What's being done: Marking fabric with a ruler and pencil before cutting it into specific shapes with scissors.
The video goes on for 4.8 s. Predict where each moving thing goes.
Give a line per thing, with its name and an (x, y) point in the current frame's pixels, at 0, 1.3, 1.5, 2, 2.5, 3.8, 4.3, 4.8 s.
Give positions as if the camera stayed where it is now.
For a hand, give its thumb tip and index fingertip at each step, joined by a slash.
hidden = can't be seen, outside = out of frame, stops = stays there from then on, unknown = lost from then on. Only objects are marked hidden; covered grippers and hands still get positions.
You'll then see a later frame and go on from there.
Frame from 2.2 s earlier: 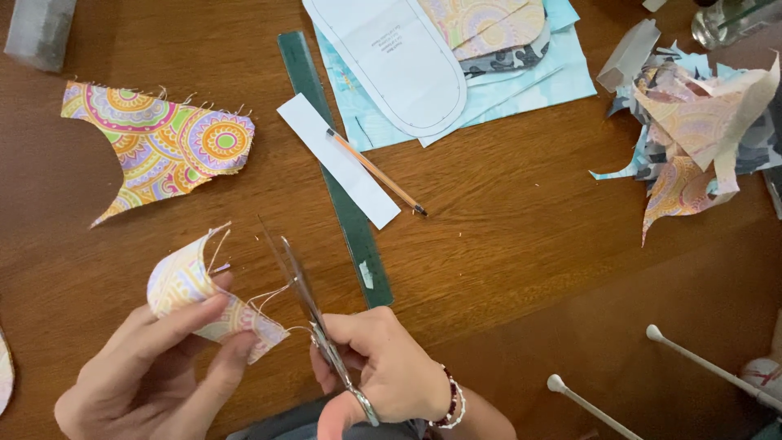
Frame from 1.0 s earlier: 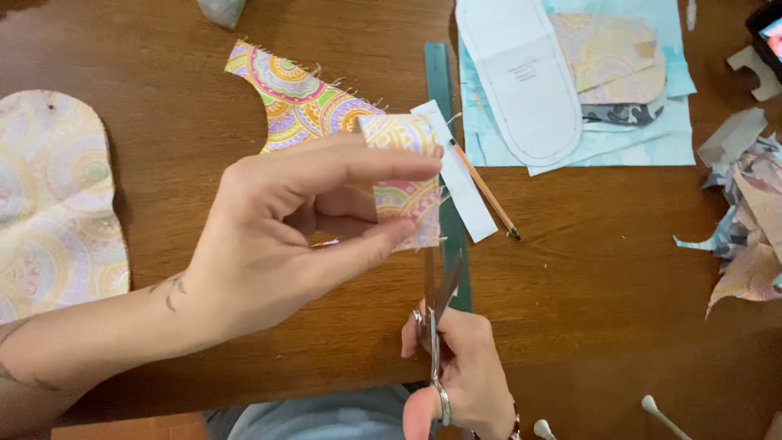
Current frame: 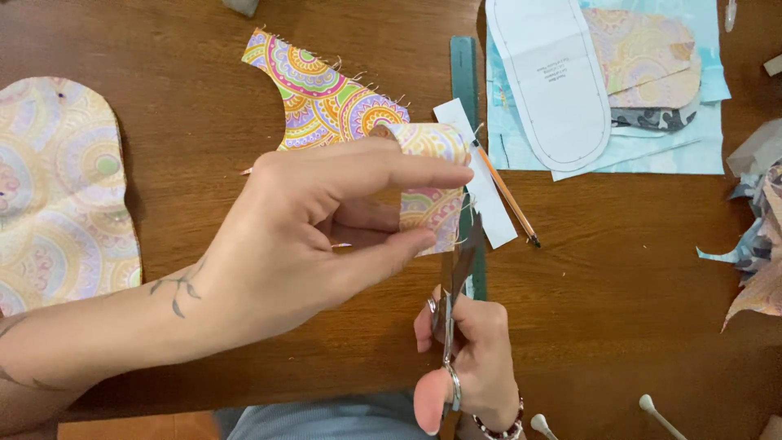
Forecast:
patterned fabric strip: (431, 181) (440, 188) (442, 188) (430, 137) (450, 200) (447, 163) (470, 210) (469, 204)
left hand: (427, 231)/(463, 179) (435, 247)/(473, 184) (436, 247)/(474, 184) (432, 212)/(451, 156) (442, 245)/(471, 193) (435, 218)/(458, 166) (446, 253)/(478, 214) (446, 254)/(478, 209)
right hand: (440, 408)/(430, 347) (414, 388)/(441, 359) (410, 379)/(440, 357) (401, 383)/(437, 360) (427, 413)/(424, 353) (407, 387)/(432, 358) (428, 403)/(423, 347) (416, 381)/(436, 354)

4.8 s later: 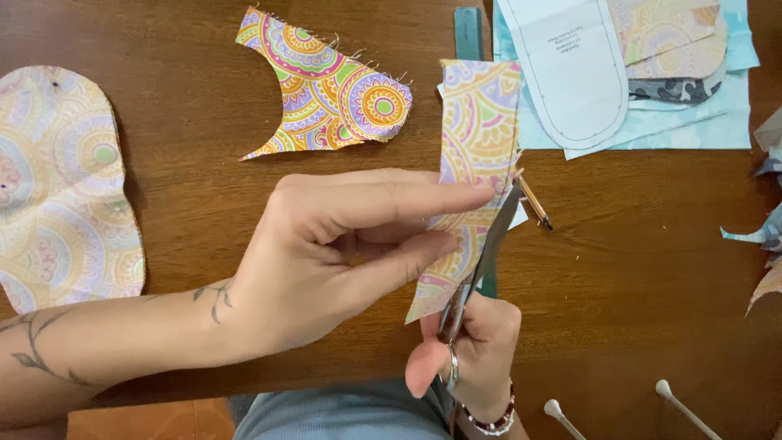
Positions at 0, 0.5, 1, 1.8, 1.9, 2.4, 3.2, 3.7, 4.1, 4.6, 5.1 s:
metal scissors: (466, 290) (466, 287) (459, 300) (472, 293) (472, 294) (489, 290) (498, 279) (608, 264) (601, 262) (587, 253) (588, 174)
patterned fabric strip: (470, 189) (466, 186) (443, 227) (459, 245) (459, 246) (471, 271) (463, 268) (287, 172) (259, 129) stops
green ruler: (469, 49) (469, 49) (469, 49) (469, 49) (469, 49) (469, 49) (469, 49) (469, 49) (469, 49) (516, 185) (490, 118)
white paper strip template: (517, 213) (517, 213) (517, 213) (517, 213) (517, 213) (517, 213) (517, 213) (517, 213) (517, 213) (537, 199) (511, 197)
orange pencil: (529, 194) (529, 194) (529, 194) (529, 194) (529, 194) (529, 194) (529, 194) (529, 194) (529, 194) (569, 221) (552, 189)
left hand: (447, 244)/(480, 194) (453, 252)/(482, 188) (443, 223)/(469, 184) (450, 250)/(478, 211) (450, 251)/(479, 209) (464, 277)/(496, 245) (453, 261)/(486, 225) (315, 143)/(346, 133) (365, 151)/(414, 138) (416, 331)/(462, 192) (410, 319)/(398, 199)
right hand: (420, 375)/(442, 346) (412, 361)/(441, 346) (412, 388)/(440, 344) (417, 374)/(427, 344) (412, 371)/(422, 342) (431, 370)/(451, 344) (460, 374)/(446, 346) (559, 289)/(594, 310) (545, 299)/(548, 311) (539, 295)/(542, 304) (548, 232)/(557, 233)

